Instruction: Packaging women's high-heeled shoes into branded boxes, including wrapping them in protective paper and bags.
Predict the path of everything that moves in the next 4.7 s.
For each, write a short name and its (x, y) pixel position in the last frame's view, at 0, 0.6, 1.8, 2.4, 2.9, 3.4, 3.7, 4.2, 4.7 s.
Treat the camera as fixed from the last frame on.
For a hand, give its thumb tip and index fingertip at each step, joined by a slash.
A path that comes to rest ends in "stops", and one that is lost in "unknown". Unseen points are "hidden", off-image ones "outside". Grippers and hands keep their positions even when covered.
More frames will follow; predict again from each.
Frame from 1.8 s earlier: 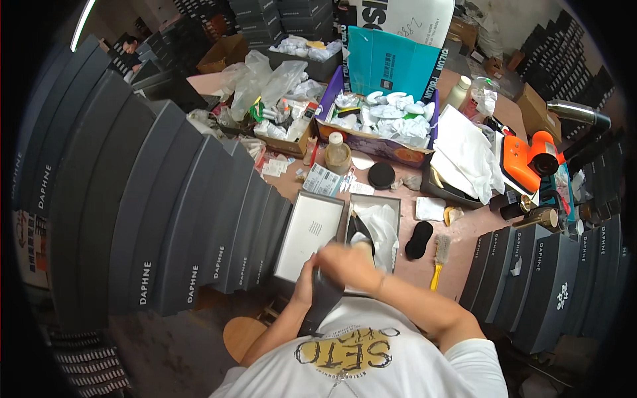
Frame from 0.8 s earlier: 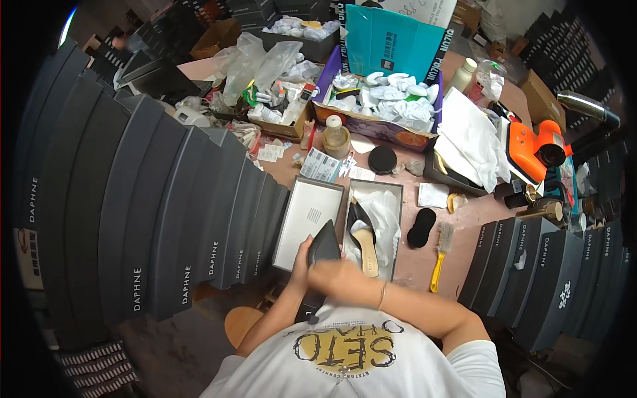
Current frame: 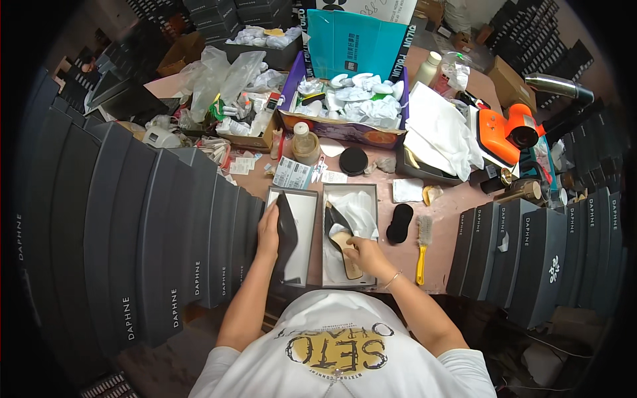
black pointed high-heeled mule: (341, 239) (340, 233) (319, 300) (317, 295) (329, 292) (323, 273) (346, 271) (342, 229) (324, 209)
black polishing sponge: (399, 223) (399, 223) (399, 223) (399, 223) (399, 223) (399, 223) (399, 223) (376, 162) (334, 225)
small yellowish rubber cleaning piece: hidden hidden hidden hidden (318, 277) (398, 225) (424, 206) stops
left hand: (282, 211)/(284, 205) (360, 261)/(347, 244) (305, 261)/(335, 261) (303, 254)/(333, 254) (304, 252)/(338, 253) (300, 238)/(329, 240) (310, 239)/(337, 239) (317, 222)/(341, 218) (315, 220)/(339, 217)
right hand: (345, 246)/(349, 244) (374, 244)/(370, 248) (325, 268)/(331, 265) (307, 275)/(318, 275) (317, 281)/(328, 281) (397, 229)/(400, 232) (412, 215)/(424, 204) (379, 179)/(381, 159) (345, 205)/(343, 193)

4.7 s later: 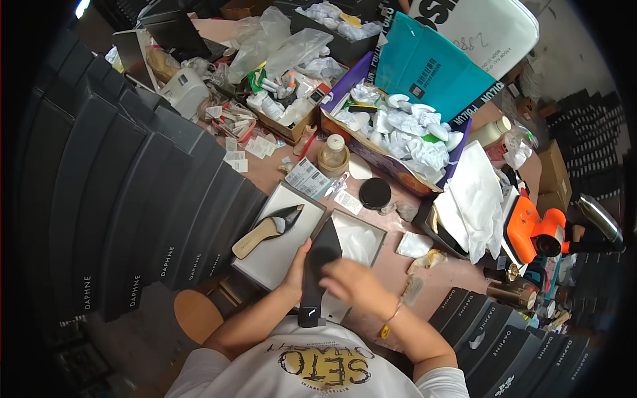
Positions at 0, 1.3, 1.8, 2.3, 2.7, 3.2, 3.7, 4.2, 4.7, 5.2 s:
black pointed high-heeled mule: (268, 230) (268, 230) (268, 230) (268, 230) (277, 217) (312, 302) (311, 287) (303, 254) (305, 252) (285, 222)
black pointed high-heeled mule: (318, 267) (272, 358) outside (299, 329) (328, 312) stops
black polishing sponge: (324, 263) (333, 334) (336, 337) (346, 332) (332, 322) (333, 279) (288, 338) (292, 328) (306, 325) (388, 298)
left hand: (309, 243)/(335, 248) (307, 270)/(322, 282) (298, 273)/(323, 287) (312, 273)/(309, 273) (264, 242)/(272, 222) (301, 326)/(312, 311) (279, 292)/(304, 299) (295, 268)/(308, 266) (290, 260)/(309, 257) (278, 241)/(278, 229)
right hand: (345, 243)/(349, 231) (342, 334)/(339, 323) (345, 338)/(340, 326) (356, 328)/(353, 316) (343, 318)/(346, 300) (326, 275)/(331, 273) (294, 322)/(291, 313) (305, 324)/(303, 314) (318, 324)/(314, 313) (367, 284)/(381, 267)

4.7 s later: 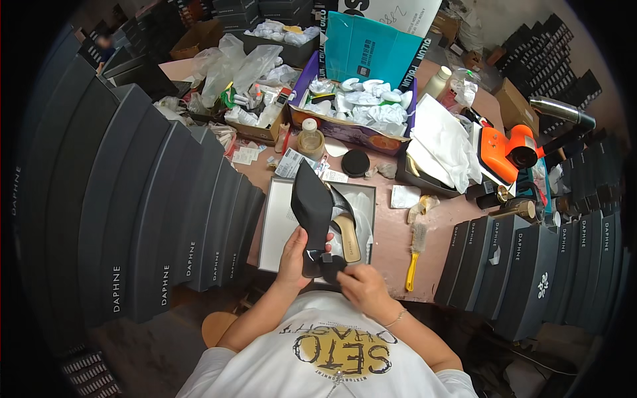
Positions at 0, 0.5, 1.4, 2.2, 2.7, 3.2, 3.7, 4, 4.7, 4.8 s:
black pointed high-heeled mule: (313, 214) (286, 209) (310, 228) (300, 256) (298, 262) (305, 260) (299, 239) (310, 251) (396, 259) (385, 278)
black pointed high-heeled mule: (344, 223) (344, 223) (334, 227) (338, 258) (337, 261) (340, 259) (381, 249) (387, 259) stops
black polishing sponge: (334, 269) (395, 232) (395, 218) stops
white translucent shoe bag: (362, 221) (362, 221) (362, 221) (362, 221) (362, 221) (362, 221) (362, 221) (362, 221) (362, 221) (334, 232)
left hand: (302, 226)/(317, 221) (284, 229)/(281, 219) (299, 243)/(304, 233) (293, 254)/(293, 238) (296, 235)/(302, 223) (305, 227)/(315, 219) (304, 227)/(308, 211) (302, 256)/(314, 243) (341, 253)/(342, 244) (344, 236)/(346, 230)
right hand: (345, 282)/(338, 269) (375, 236)/(381, 216) (343, 247)/(339, 232) (347, 254)/(346, 249) (347, 237)/(337, 245) (350, 232)/(339, 237) (392, 249)/(391, 251) (399, 277)/(392, 267) (417, 294)/(405, 272) (417, 305)/(398, 285)

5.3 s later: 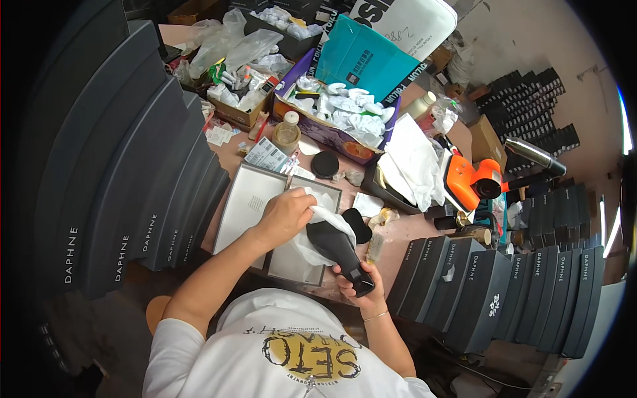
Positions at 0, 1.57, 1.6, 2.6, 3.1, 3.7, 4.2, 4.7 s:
black pointed high-heeled mule: (338, 251) (290, 204) (282, 196) (253, 185) (248, 208) stops
black pointed high-heeled mule: (347, 264) (347, 264) (347, 264) (347, 264) (347, 264) (372, 269) (329, 284) (314, 299)
white translucent shoe bag: (320, 231) (299, 206) (290, 200) (255, 188) (247, 211) stops
white translucent shoe bag: hidden (317, 259) (317, 259) (311, 239) (314, 232) (318, 245) (333, 254) (315, 269)
left hand: (308, 210)/(312, 202) (284, 242)/(282, 231) (272, 234)/(270, 224) (279, 203)/(286, 205) (276, 251)/(283, 233) (305, 236)/(306, 232) (305, 246)/(320, 239) (298, 258)/(312, 250)
right hand: (363, 261)/(339, 255) (316, 240)/(321, 223) (306, 241)/(315, 223) (319, 246)/(317, 230) (316, 221)/(313, 230) (371, 298)/(367, 279) (341, 283)/(328, 274) (331, 307)/(317, 294)

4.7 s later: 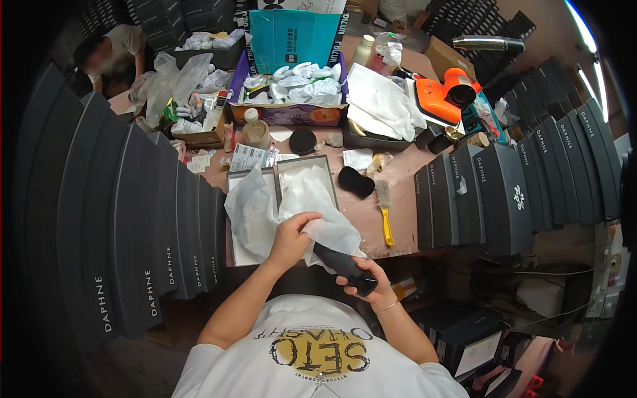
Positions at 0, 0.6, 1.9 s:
black pointed high-heeled mule: (340, 261) (411, 245) (295, 197)
black polishing sponge: (355, 182) (355, 182) (305, 140)
white translucent shoe bag: (326, 231) (388, 225) (318, 224)
left hand: (310, 231)/(319, 217) (348, 246)/(362, 229) (306, 228)/(293, 208)
right hand: (361, 262)/(343, 255) (413, 243)/(394, 244) (313, 147)/(307, 131)

